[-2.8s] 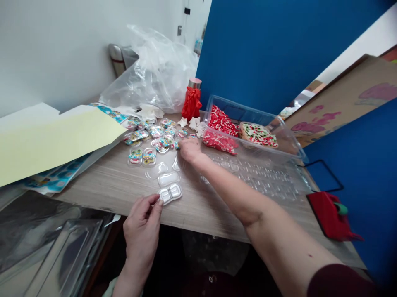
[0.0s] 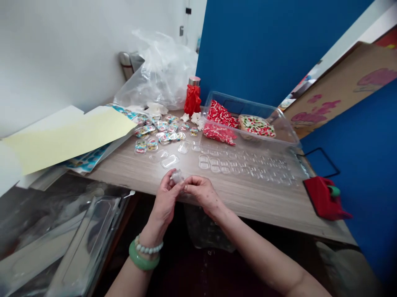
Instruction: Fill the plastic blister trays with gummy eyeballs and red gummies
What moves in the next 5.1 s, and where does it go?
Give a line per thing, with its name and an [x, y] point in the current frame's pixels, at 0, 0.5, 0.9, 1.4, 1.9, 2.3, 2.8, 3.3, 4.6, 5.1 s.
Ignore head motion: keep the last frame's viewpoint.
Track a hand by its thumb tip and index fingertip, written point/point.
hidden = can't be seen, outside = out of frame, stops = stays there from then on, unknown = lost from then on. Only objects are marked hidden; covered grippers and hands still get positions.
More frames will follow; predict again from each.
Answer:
stack of clear blister trays: [177, 177] [178, 179] [175, 178] [176, 183] [164, 185] [166, 184] [170, 186] [170, 182] [178, 186] [192, 187]
clear blister tray: hidden hidden hidden [182, 188] [184, 169] [188, 165] [193, 157] stops
left hand: [184, 180]/[176, 169] [185, 183]/[178, 171] [182, 182]/[174, 170] [181, 183]/[175, 173] [169, 181]/[163, 175] [170, 181]/[164, 175] [174, 182]/[167, 177] [177, 182]/[171, 177] [180, 185]/[173, 175] [196, 188]/[188, 175]
right hand: [182, 188]/[183, 188] [185, 191]/[187, 189] [180, 188]/[182, 189] [185, 188]/[186, 189] [187, 175]/[186, 176] [188, 176]/[187, 177] [193, 166]/[191, 167] unknown

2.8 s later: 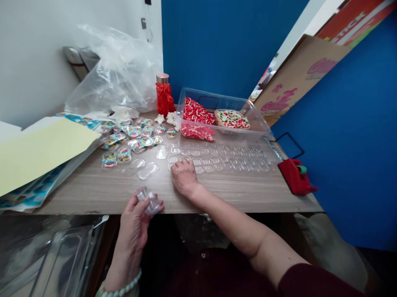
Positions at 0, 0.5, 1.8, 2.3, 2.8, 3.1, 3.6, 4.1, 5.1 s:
stack of clear blister trays: [150, 202] [148, 198] [159, 200] [174, 197] [165, 201] [166, 203] [178, 197] [197, 201] [180, 205]
clear blister tray: hidden hidden hidden [183, 203] [191, 184] [188, 182] stops
clear blister tray: hidden hidden hidden hidden hidden hidden hidden [203, 198] [197, 185]
left hand: [153, 197]/[146, 191] [157, 195]/[150, 191] [161, 198]/[152, 187] [179, 198]/[169, 184] [168, 198]/[160, 188] [169, 199]/[160, 189] [187, 199]/[175, 189] [201, 199]/[191, 190] [183, 200]/[177, 198]

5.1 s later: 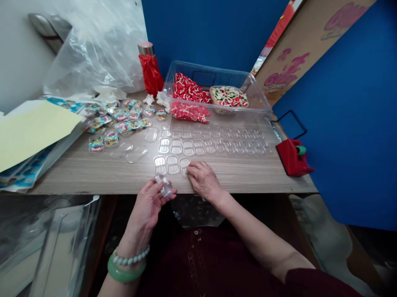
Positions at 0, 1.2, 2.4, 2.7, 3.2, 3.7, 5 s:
stack of clear blister trays: [164, 186] [187, 177] [189, 179] [200, 177] [201, 176] [200, 176] [198, 180]
left hand: [166, 181]/[163, 180] [195, 181]/[185, 170] [195, 179]/[185, 170] [206, 177]/[196, 169] [209, 179]/[198, 168] [209, 179]/[196, 167] [206, 179]/[195, 168]
right hand: [191, 173]/[186, 174] [193, 188]/[197, 188] [196, 180]/[193, 178] [210, 180]/[208, 175] [208, 185]/[208, 180] [206, 185]/[205, 178] [221, 167]/[216, 162]

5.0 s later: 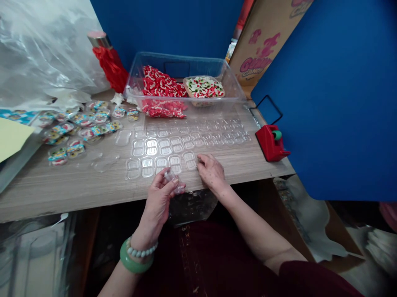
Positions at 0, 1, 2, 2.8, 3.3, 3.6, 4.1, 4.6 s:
stack of clear blister trays: [173, 181] [194, 178] [199, 171] [194, 170] [203, 173] [201, 175] [199, 176] [209, 179]
clear blister tray: hidden hidden hidden hidden [219, 167] [220, 157] stops
left hand: [180, 179]/[171, 169] [197, 172]/[189, 166] [207, 173]/[196, 162] [203, 170]/[193, 159] [211, 169]/[201, 160] [209, 169]/[199, 161] [205, 171]/[196, 163] [215, 175]/[207, 168]
right hand: [200, 163]/[195, 158] [201, 164]/[195, 162] [204, 180]/[202, 174] [202, 175]/[195, 170] [221, 167]/[217, 162] [225, 159]/[219, 158] [218, 160]/[214, 161] [222, 167]/[216, 161]

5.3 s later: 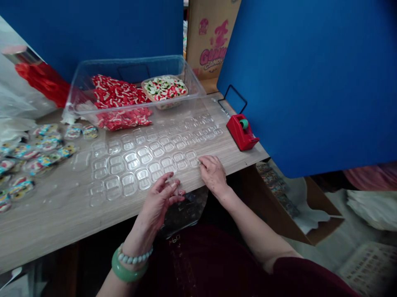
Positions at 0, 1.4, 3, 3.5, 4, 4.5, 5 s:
clear blister tray: hidden [206, 167] [203, 153] stops
stack of clear blister trays: hidden hidden hidden [169, 217] [178, 217] [188, 210] [195, 202]
left hand: [179, 182]/[174, 174] [190, 184]/[188, 173] [159, 215]/[160, 213] [168, 215]/[168, 205] [182, 214]/[180, 208] [190, 199]/[187, 188] [194, 189]/[192, 179]
right hand: [201, 163]/[196, 159] [204, 169]/[202, 170] unknown

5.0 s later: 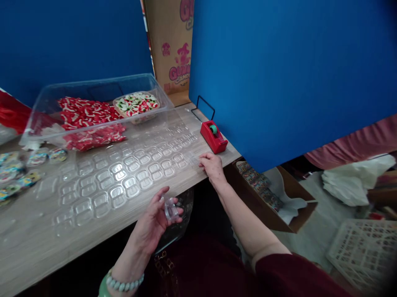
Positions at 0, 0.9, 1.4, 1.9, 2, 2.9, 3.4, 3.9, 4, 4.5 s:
stack of clear blister trays: [171, 210] [168, 190] [172, 181] [171, 184] [171, 183] [169, 179] [169, 189] [169, 189] [170, 190] [172, 181]
clear blister tray: hidden hidden hidden hidden hidden [174, 186] [201, 149] stops
left hand: [168, 198]/[168, 188] [170, 187]/[165, 176] [176, 179]/[170, 171] [177, 182]/[171, 173] [177, 182]/[171, 172] [174, 181]/[168, 170] [170, 182]/[166, 174] [171, 183]/[167, 174] [171, 183]/[168, 174] [176, 174]/[169, 167]
right hand: [202, 160]/[197, 158] [171, 199]/[173, 196] [178, 187]/[179, 186] [177, 191]/[179, 189] [177, 190]/[179, 189] [177, 186]/[178, 187] [204, 148]/[201, 148] [204, 152]/[198, 150] [202, 153]/[197, 151] [178, 183]/[173, 182]

